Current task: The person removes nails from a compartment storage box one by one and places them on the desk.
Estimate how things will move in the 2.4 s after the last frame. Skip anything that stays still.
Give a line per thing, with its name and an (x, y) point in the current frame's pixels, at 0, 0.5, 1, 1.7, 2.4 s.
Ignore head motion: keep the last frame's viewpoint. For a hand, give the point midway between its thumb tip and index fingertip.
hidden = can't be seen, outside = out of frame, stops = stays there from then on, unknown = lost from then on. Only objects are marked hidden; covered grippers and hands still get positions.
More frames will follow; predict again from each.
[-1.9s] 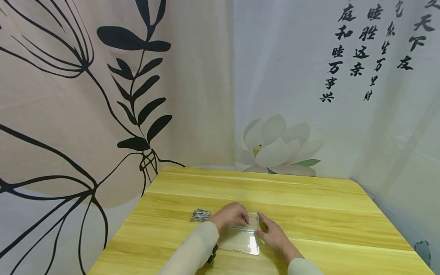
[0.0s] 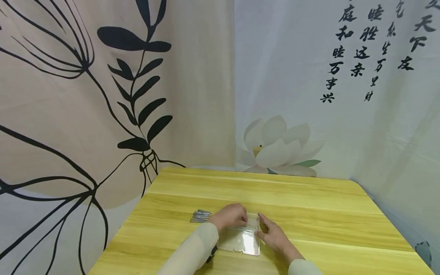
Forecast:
thin metal nail: (246, 225) (239, 211) (218, 203) (206, 209) (200, 217)
left hand: (243, 224) (232, 212) (211, 204) (199, 209) (192, 219)

